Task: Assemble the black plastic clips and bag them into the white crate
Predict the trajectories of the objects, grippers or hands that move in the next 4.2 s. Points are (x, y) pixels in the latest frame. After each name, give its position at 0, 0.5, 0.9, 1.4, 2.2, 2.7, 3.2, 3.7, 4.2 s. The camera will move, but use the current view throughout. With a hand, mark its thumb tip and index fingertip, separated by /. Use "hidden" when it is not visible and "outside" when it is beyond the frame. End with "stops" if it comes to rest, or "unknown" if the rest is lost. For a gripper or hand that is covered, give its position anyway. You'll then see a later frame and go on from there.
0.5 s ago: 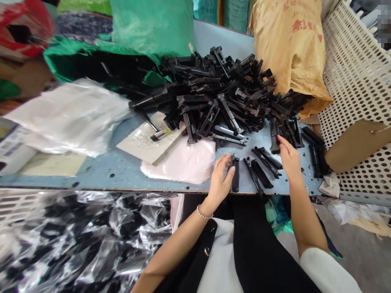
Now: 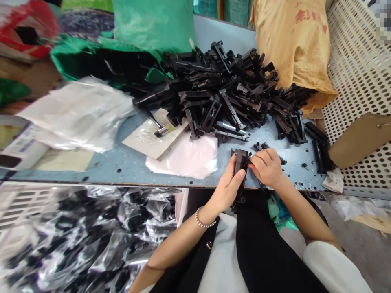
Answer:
black plastic clip pair: (263, 149) (263, 149) (271, 165) (277, 164) stops
black plastic clip pair: (245, 168) (254, 168) stops
black plastic clip pair: (240, 171) (221, 163) (238, 166) (241, 167) stops
black plastic clip pair: hidden hidden (283, 122) (291, 125) (222, 168) (219, 166) (217, 164) (223, 137) (213, 153)
left hand: (242, 168)/(240, 152) (223, 155)/(215, 145) (234, 158)/(231, 147) (240, 161)/(239, 148) (228, 162)/(229, 159) unknown
right hand: (249, 162)/(248, 160) (237, 180)/(240, 182) (273, 161)/(275, 161) (298, 132)/(294, 131) (236, 174)/(239, 170) (250, 171)/(252, 164) (223, 189)/(224, 173) (226, 150)/(221, 151) (224, 166)/(214, 170)

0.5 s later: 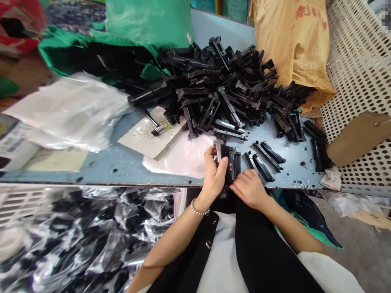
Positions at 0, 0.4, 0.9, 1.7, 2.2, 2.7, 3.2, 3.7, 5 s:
black plastic clip pair: (270, 155) (271, 164) (277, 163) stops
black plastic clip pair: (221, 163) (238, 165) (241, 166) stops
black plastic clip pair: hidden (283, 121) (291, 123) (222, 168) (219, 166) (217, 164) (223, 136) (213, 152) hidden
left hand: (223, 155)/(214, 144) (234, 157)/(231, 146) (240, 160)/(239, 147) (228, 162)/(229, 158) unknown
right hand: (237, 179)/(240, 182) (273, 160)/(275, 160) (298, 131)/(294, 130) (237, 173)/(239, 169) (250, 170)/(251, 163) (223, 188)/(224, 173) (226, 149)/(221, 150) (224, 166)/(214, 170) (243, 180)/(244, 163)

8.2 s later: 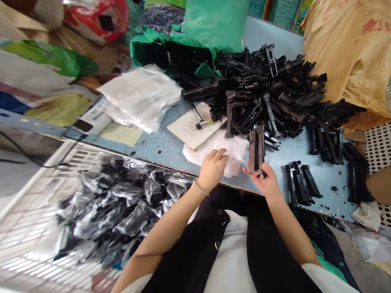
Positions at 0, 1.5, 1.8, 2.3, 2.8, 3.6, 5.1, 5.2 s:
black plastic clip pair: (310, 182) (310, 182) (310, 182) (310, 182) (310, 182) (306, 181) (260, 165) (262, 160)
black plastic clip pair: (294, 184) (292, 182) (279, 174) (248, 138) (243, 177) hidden hidden hidden
small clear plastic bag: hidden hidden (231, 152) (230, 161) (229, 154) hidden hidden hidden
right hand: (261, 164)/(252, 162) (288, 197)/(301, 184) (277, 188)/(277, 182) (250, 150)/(245, 150) (255, 181)/(239, 190) (302, 187)/(317, 179) (268, 172)/(254, 173) (269, 171)/(255, 171)

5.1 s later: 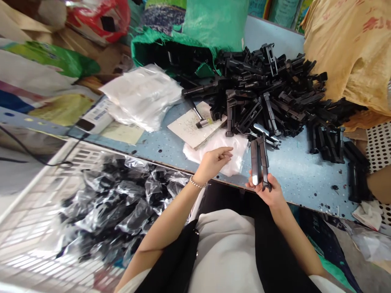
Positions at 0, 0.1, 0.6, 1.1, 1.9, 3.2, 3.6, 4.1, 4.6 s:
black plastic clip pair: (260, 163) (261, 158) (251, 143) (244, 176) (101, 207) hidden hidden hidden hidden
black plastic clip pair: hidden hidden hidden hidden hidden (309, 163) (328, 173) (300, 163) (316, 177)
black plastic clip pair: hidden hidden hidden hidden hidden hidden hidden (265, 123) (273, 120)
small clear plastic bag: (231, 156) (231, 156) (231, 161) (229, 154) (106, 205) hidden hidden hidden hidden
left hand: (228, 157)/(232, 149) (231, 159)/(233, 148) (225, 158)/(229, 158) (224, 166)/(239, 154) (109, 208)/(104, 213) (286, 172)/(280, 164) (290, 172)/(283, 170) (276, 158)/(269, 153) (282, 163)/(280, 159)
right hand: (267, 171)/(254, 172) (269, 169)/(255, 170) (255, 152)/(248, 153) (255, 178)/(240, 191) (242, 194)/(239, 188) (283, 181)/(278, 178) (299, 168)/(290, 174) (284, 174)/(279, 177) (270, 130)/(272, 129)

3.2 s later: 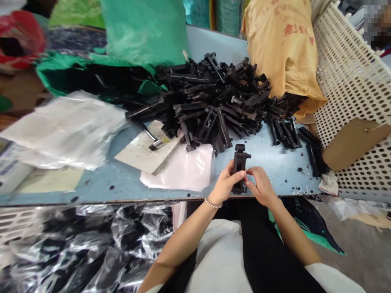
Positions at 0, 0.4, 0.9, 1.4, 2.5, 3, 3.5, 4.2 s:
black plastic clip pair: (240, 168) (253, 174) (243, 166) (257, 176) stops
black plastic clip pair: hidden hidden (223, 128) (229, 124) (240, 170) (254, 181) stops
black plastic clip pair: hidden hidden hidden hidden hidden (268, 93) (243, 165) (224, 162)
left hand: (246, 172)/(244, 165) (251, 172)/(248, 170) (241, 159)/(236, 155) (249, 162)/(247, 158) (240, 165)/(236, 156) (238, 164)/(233, 148) (237, 174)/(241, 163) (226, 166)/(225, 159)
right hand: (249, 181)/(247, 178) (258, 165)/(254, 172) (249, 173)/(248, 177) (231, 134)/(233, 132) (250, 142)/(243, 138) (265, 107)/(261, 99) (251, 158)/(247, 151) (237, 178)/(240, 179)

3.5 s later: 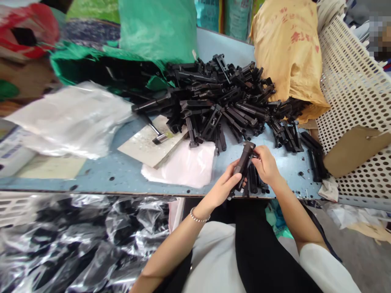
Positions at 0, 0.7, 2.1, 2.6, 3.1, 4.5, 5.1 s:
black plastic clip pair: (244, 164) (226, 161) (244, 180) (245, 175) stops
black plastic clip pair: hidden hidden (230, 172) (233, 175) (236, 177) (236, 177) (228, 170)
black plastic clip pair: hidden hidden hidden (236, 130) (235, 130) (224, 163) hidden
left hand: (239, 172)/(243, 162) (228, 164)/(226, 158) (233, 170)/(226, 155) (229, 167)/(228, 163) (229, 160)/(224, 146) (229, 165)/(220, 153) (212, 171)/(208, 161)
right hand: (253, 157)/(249, 151) (238, 177)/(241, 179) (242, 172)/(240, 177) (238, 146)/(239, 147) (245, 153)/(245, 149) (258, 178)/(257, 170) (226, 194)/(225, 185)

